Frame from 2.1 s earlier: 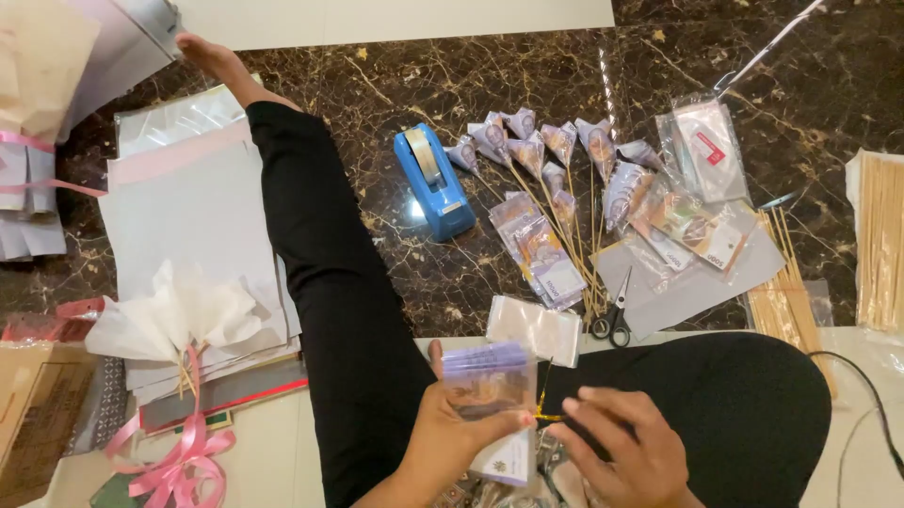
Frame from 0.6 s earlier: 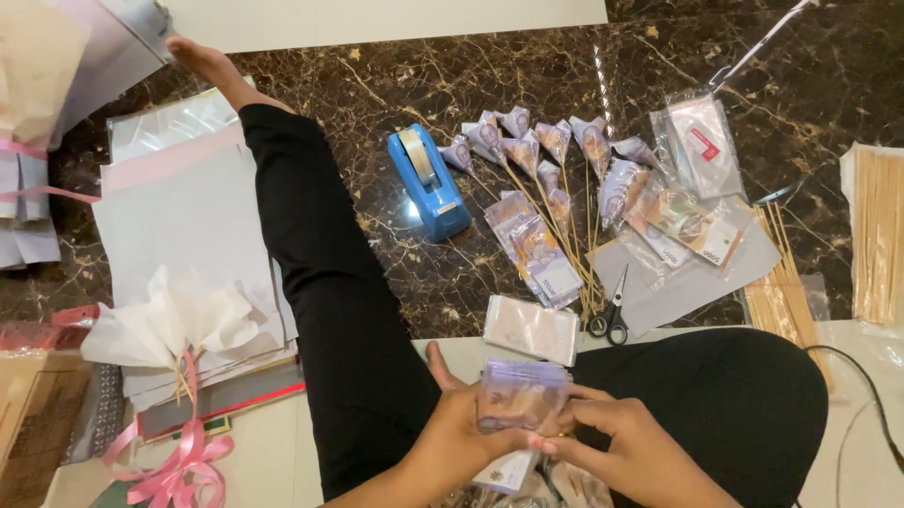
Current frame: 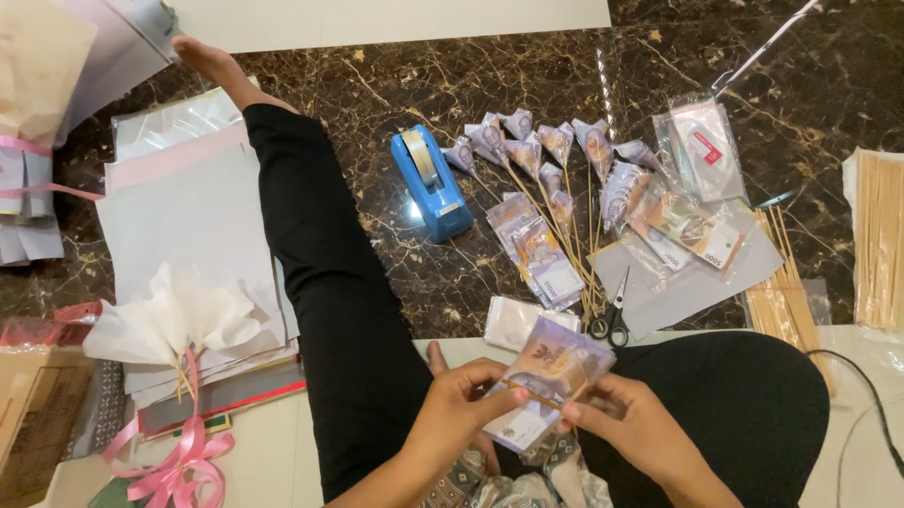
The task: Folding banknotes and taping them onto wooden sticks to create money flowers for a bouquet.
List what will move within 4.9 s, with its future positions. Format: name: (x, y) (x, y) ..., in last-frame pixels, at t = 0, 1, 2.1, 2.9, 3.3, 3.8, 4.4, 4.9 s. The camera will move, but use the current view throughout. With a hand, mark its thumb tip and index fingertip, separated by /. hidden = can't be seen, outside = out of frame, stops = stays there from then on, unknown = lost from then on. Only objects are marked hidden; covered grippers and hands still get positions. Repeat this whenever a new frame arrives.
stack of purple banknotes with gold twist tie: (545, 384) (523, 372) (521, 386) (544, 372) (543, 366) (546, 400) (528, 342) (537, 355)
left hand: (519, 394)/(521, 391) (501, 361)/(511, 360) (536, 381)/(535, 377) (532, 393)/(531, 358) (516, 367)/(510, 360) (515, 385)/(514, 368) (517, 382)/(510, 335) (512, 385)/(516, 376)
right hand: (572, 415)/(562, 398) (552, 397)/(557, 388) (555, 414)/(560, 401) (581, 394)/(583, 391) (573, 393)/(580, 384) (598, 394)/(601, 360) (562, 393)/(570, 356) (573, 418)/(573, 409)

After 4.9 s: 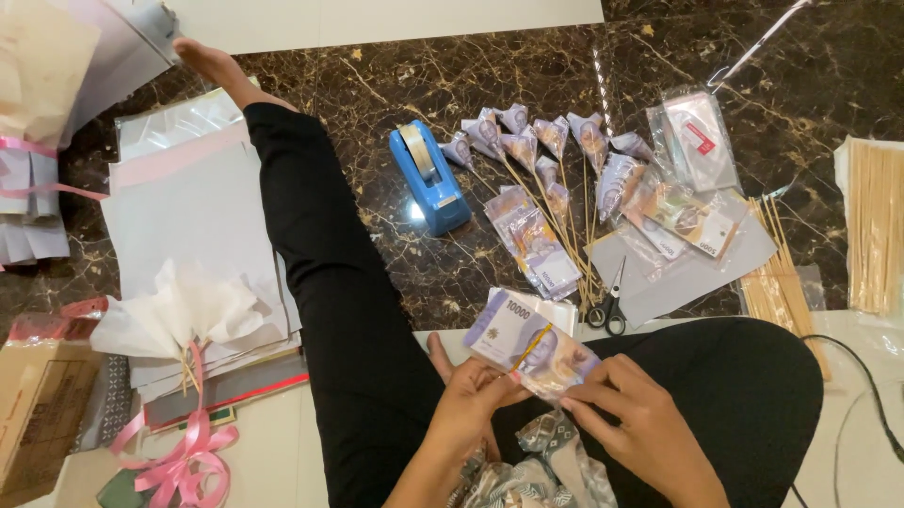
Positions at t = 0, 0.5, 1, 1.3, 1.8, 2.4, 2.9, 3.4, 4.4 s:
stack of purple banknotes with gold twist tie: (533, 347) (538, 371) (539, 374) (539, 372) (556, 350) (551, 348) (535, 351) (517, 332) (442, 276)
left hand: (509, 378)/(513, 369) (519, 392)/(526, 377) (521, 409)/(529, 375) (518, 402)/(527, 372) (476, 366)/(469, 344) (541, 382)/(540, 365) (518, 369)/(523, 366) (506, 346)/(507, 340) (440, 283)/(434, 274)
right hand: (569, 407)/(569, 398) (572, 384)/(568, 376) (573, 369)/(584, 355) (573, 370)/(580, 359) (590, 355)/(593, 342) (584, 364)/(591, 351) (565, 365)/(567, 353) (547, 342)/(548, 331) (455, 207)/(459, 204)

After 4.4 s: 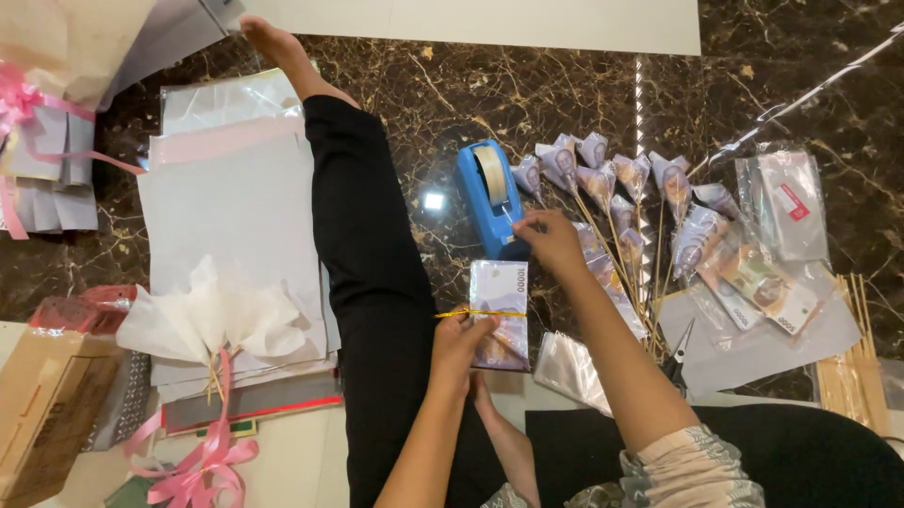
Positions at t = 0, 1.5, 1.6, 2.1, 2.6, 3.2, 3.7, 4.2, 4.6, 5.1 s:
stack of purple banknotes with gold twist tie: (500, 313) (490, 304) (491, 304) (500, 302) (502, 302) (499, 302) (522, 306) (532, 327) (543, 350) (556, 366)
left hand: (498, 323)/(490, 308) (490, 312)/(481, 300) (491, 315)/(481, 302) (498, 316)/(487, 304) (506, 315)/(495, 302) (502, 314)/(492, 304) (518, 327)/(511, 313) (516, 335)/(510, 322) (523, 363)/(516, 340) (550, 379)/(537, 366)
right hand: (515, 228)/(518, 225) (536, 254)/(540, 257) (535, 259)/(539, 256) (515, 309)/(514, 301) (510, 303)/(515, 300) (507, 303)/(515, 296) (538, 293)/(551, 276) (571, 366)/(557, 335) (600, 419)/(571, 373) (586, 391)/(588, 372)

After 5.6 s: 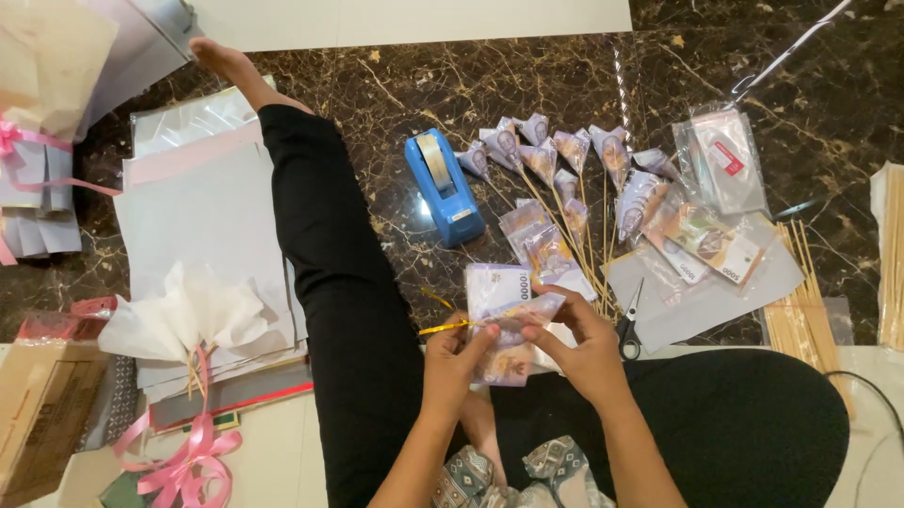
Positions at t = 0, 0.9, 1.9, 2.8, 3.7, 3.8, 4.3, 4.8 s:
stack of purple banknotes with gold twist tie: (501, 322) (500, 339) (518, 351) (514, 334) (496, 323) (491, 319) stops
left hand: (496, 334)/(491, 333) (477, 331)/(477, 336) (491, 349)/(502, 338) (496, 331)/(499, 329) (471, 323)/(485, 327) stops
right hand: (521, 336)/(537, 293) (545, 339)/(551, 293) (529, 355)/(536, 335) (537, 331)/(555, 290) (540, 361)/(548, 339) (502, 387)/(507, 360) (495, 377)/(488, 360) (508, 358)/(518, 349)

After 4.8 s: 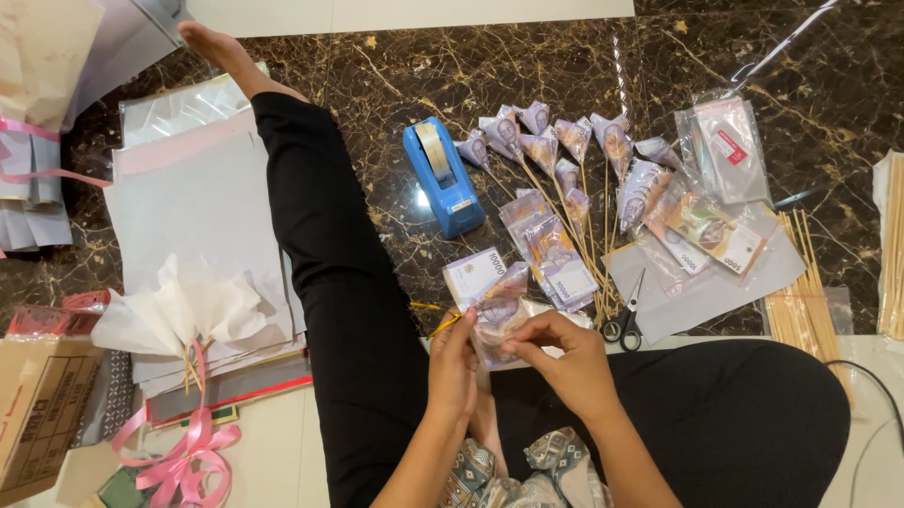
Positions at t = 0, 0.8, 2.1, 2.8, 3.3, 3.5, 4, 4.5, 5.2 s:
stack of purple banknotes with gold twist tie: (487, 306) (496, 304) (502, 310) (496, 318) (494, 314) (490, 312) (471, 305) (465, 303) (439, 317)
left hand: (468, 315)/(476, 316) (476, 320)/(484, 316) (476, 324)/(486, 331) (481, 320)/(481, 313) (476, 319)/(478, 315) (471, 316)/(476, 313) (454, 303)/(453, 312) (448, 303)/(448, 311) (422, 307)/(423, 315)
right hand: (508, 351)/(518, 343) (533, 324)/(529, 311) (529, 328)/(530, 313) (517, 333)/(522, 315) (517, 332)/(523, 316) (525, 325)/(527, 309) (501, 351)/(506, 354) (501, 344)/(509, 355) (456, 340)/(451, 309)

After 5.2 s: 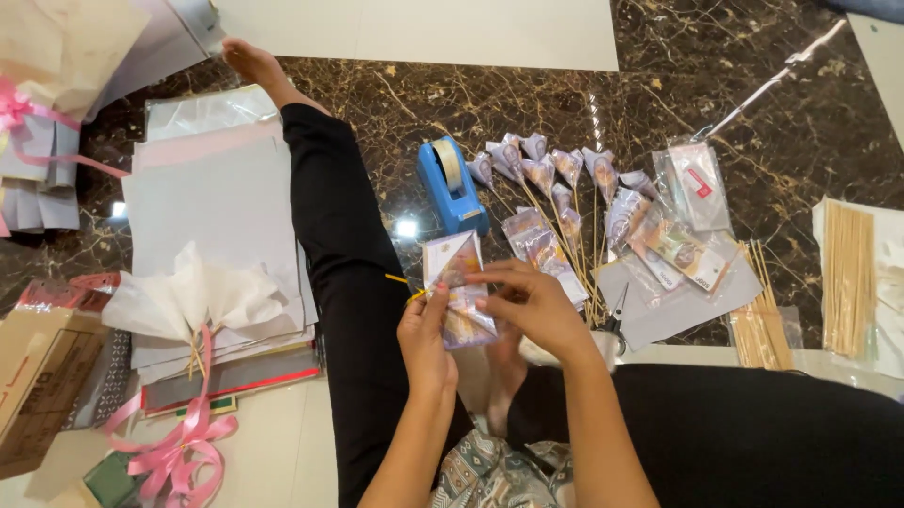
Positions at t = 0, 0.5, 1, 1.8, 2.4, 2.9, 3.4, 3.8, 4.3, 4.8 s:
stack of purple banknotes with gold twist tie: (459, 289) (472, 265) (442, 258) (470, 253) (438, 216) (444, 213) (443, 210) (446, 213) (440, 214) (447, 215)
left hand: (444, 281)/(443, 289) (435, 282)/(411, 296) (448, 289)/(448, 283) (464, 269)/(452, 236) (449, 224)/(441, 208) (454, 221)/(446, 205) (454, 218)/(446, 200) (455, 220)/(447, 203) (452, 220)/(444, 202) (461, 228)/(456, 210)
right hand: (474, 308)/(470, 282) (489, 284)/(492, 255) (451, 290)/(456, 253) (489, 270)/(487, 237) (507, 206)/(515, 196) (499, 202)/(505, 206) (503, 218)/(505, 220) (495, 218)/(502, 220) (503, 228)/(504, 223) (468, 226)/(489, 203)

